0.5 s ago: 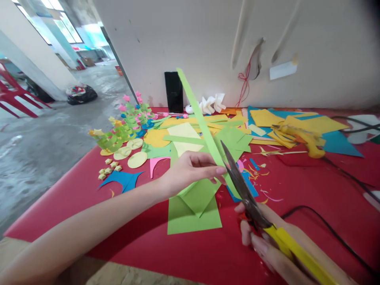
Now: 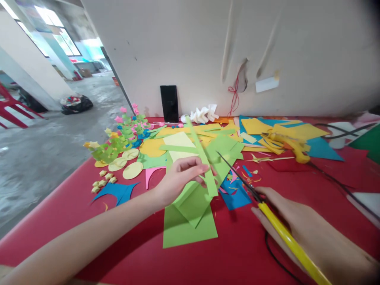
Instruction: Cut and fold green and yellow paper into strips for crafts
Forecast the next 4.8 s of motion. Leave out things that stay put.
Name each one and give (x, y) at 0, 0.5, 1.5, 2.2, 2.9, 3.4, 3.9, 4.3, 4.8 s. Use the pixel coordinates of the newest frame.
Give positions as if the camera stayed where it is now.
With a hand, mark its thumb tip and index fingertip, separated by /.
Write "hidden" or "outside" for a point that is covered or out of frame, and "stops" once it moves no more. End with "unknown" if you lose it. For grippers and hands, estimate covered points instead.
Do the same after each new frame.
scissors with red and yellow handles: (256, 198) (260, 192) (266, 179) stops
long split green paper strip: (202, 157) (210, 162) (226, 179) (226, 174) (228, 188) (227, 178) (228, 184) (228, 190) (229, 192)
left hand: (210, 166)/(201, 178) (218, 179)/(210, 192) (231, 200)/(227, 208) (231, 205)/(225, 218) (233, 214)/(234, 217) (231, 206)/(217, 221) (233, 208)/(225, 216) (232, 213)/(238, 217) (227, 196)/(228, 205)

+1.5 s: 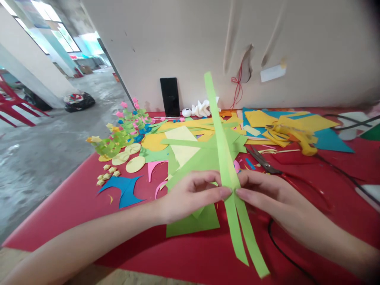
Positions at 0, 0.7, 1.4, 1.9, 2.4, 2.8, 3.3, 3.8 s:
long split green paper strip: (227, 170) (228, 166) (229, 180) (229, 170) (230, 175) (230, 182) (231, 184) (226, 174)
left hand: (232, 191)/(229, 199) (233, 196)/(226, 209) (234, 204)/(236, 208) (233, 197)/(218, 212) (235, 199)/(226, 207) (234, 204)/(239, 207) (229, 187)/(229, 196) (221, 174)/(217, 179)
right hand: (234, 191)/(240, 200) (235, 198)/(241, 208) (232, 209)/(236, 209) (234, 203)/(240, 211) (234, 199)/(241, 207) (232, 203)/(240, 209) (235, 193)/(238, 204) (279, 172)/(280, 167)

